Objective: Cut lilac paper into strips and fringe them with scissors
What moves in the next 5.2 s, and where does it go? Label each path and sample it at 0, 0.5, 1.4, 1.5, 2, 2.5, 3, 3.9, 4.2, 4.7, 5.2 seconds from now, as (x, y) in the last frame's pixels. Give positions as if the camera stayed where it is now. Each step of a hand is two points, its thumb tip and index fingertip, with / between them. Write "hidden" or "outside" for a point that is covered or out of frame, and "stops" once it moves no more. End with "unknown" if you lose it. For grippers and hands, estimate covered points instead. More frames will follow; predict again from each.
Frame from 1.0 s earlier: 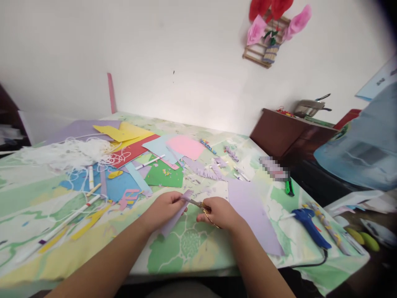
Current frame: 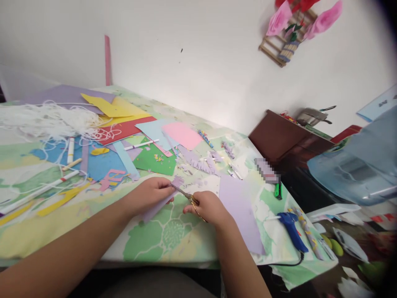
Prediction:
lilac paper strip: (163, 201) (162, 200) (165, 199) (166, 199) (166, 199) (165, 197) (165, 188) (168, 191) (169, 193) (169, 195) (172, 196)
left hand: (177, 188)/(175, 197) (176, 188)/(175, 194) (178, 184)/(176, 194) (178, 185)/(176, 194) (178, 185)/(176, 193) (178, 187)/(176, 195) (173, 180)/(171, 188) (175, 184)/(171, 193) (176, 188)/(170, 197) (175, 189)/(169, 199) (177, 190)/(170, 201)
right hand: (181, 211)/(195, 209) (183, 209)/(196, 209) (183, 210)/(195, 207) (183, 210)/(195, 208) (183, 209)/(196, 209) (183, 209)/(198, 208) (181, 212)/(192, 207) (178, 208)/(186, 205) (178, 209)/(187, 207) (178, 210)/(185, 207) (178, 212)/(188, 208)

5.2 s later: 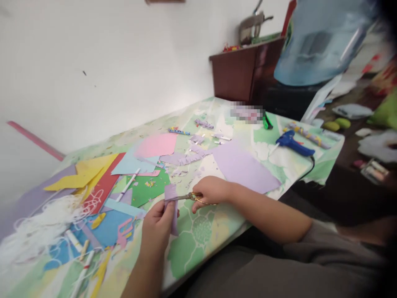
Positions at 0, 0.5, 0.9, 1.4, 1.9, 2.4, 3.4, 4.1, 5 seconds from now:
lilac paper strip: (173, 209) (170, 209) (165, 214) (171, 218) (176, 212) (174, 210) (173, 208) (159, 204) (159, 210)
gold-handled scissors: (192, 197) (194, 195) (192, 198) (193, 199) (197, 196) (195, 194) (197, 187) (193, 194) (190, 196)
left hand: (174, 200)/(175, 213) (172, 199)/(177, 209) (171, 198)/(176, 204) (175, 202)/(180, 206) (176, 203)/(181, 210) (174, 199)/(179, 205) (172, 198)/(176, 204) (158, 197)/(163, 204) (159, 193)/(160, 196)
right hand: (189, 214)/(200, 201) (191, 214)/(201, 199) (192, 212)/(201, 199) (194, 212)/(201, 200) (193, 213)/(202, 199) (192, 210)/(203, 198) (193, 206)/(203, 192) (189, 210)/(201, 199) (184, 207)/(200, 198)

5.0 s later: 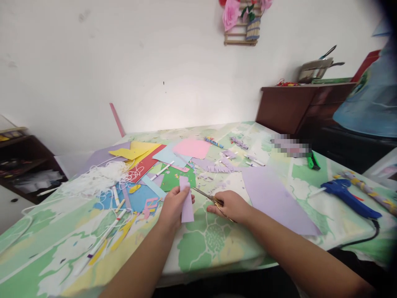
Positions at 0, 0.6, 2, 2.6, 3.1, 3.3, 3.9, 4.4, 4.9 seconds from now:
lilac paper strip: (187, 199) (188, 201) (186, 203) (185, 201) (185, 201) (192, 209) (204, 218) stops
gold-handled scissors: (215, 200) (220, 191) (218, 183) (221, 183) (232, 182) (224, 196) (216, 197) (215, 198) (211, 202)
left hand: (192, 186)/(190, 189) (193, 190)/(191, 187) (193, 193)/(191, 192) (190, 191)/(186, 200) (191, 192)/(187, 198) (199, 196)/(197, 196) (209, 205)/(207, 203) (207, 203)/(207, 201) (206, 201)/(206, 204)
right hand: (207, 207)/(223, 207) (215, 196)/(227, 198) (218, 197)/(214, 190) (220, 189)/(217, 186) (234, 194)/(219, 186) (230, 206)/(214, 201) (214, 207)/(211, 203) (213, 208)/(211, 197) (212, 211)/(206, 202)

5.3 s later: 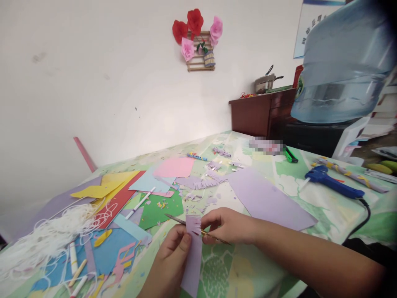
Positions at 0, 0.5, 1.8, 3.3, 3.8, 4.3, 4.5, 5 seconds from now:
lilac paper strip: (194, 252) (197, 258) (189, 249) (182, 235) (175, 230) (180, 242) stops
gold-handled scissors: (200, 230) (201, 232) (218, 201) (209, 214) (207, 228) (208, 232) stops
left hand: (193, 232)/(192, 236) (195, 237)/(198, 245) (188, 232)/(187, 241) (178, 223)/(178, 224) (174, 224)/(174, 219) (182, 228)/(182, 227) stops
right hand: (205, 243)/(196, 238) (202, 249)/(199, 232) (221, 190)/(206, 217) (217, 211)/(200, 235) (207, 255)/(212, 236) (207, 261)/(217, 241) (207, 261)/(217, 241) (207, 264)/(216, 242)

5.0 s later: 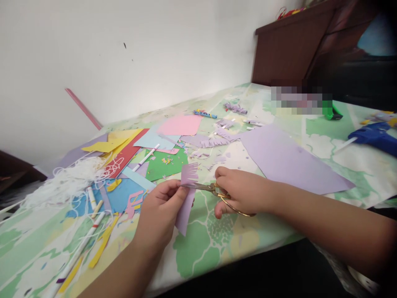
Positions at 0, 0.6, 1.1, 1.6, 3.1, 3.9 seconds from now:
lilac paper strip: (187, 198) (188, 191) (183, 188) (190, 188) (188, 190) (187, 190)

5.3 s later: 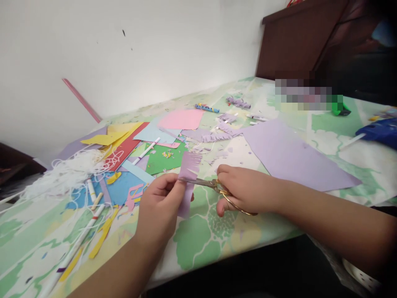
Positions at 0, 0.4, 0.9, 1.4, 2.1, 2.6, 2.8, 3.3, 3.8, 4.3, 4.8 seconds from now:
lilac paper strip: (188, 183) (188, 183) (188, 180) (187, 179) (188, 177) (188, 177) (187, 178) (189, 178) (190, 176) stops
left hand: (187, 177)/(188, 180) (185, 178)/(187, 182) (189, 182)/(194, 188) (189, 180)/(194, 187) (191, 180)/(197, 189) (191, 182)/(195, 191) (190, 182)/(196, 193) stops

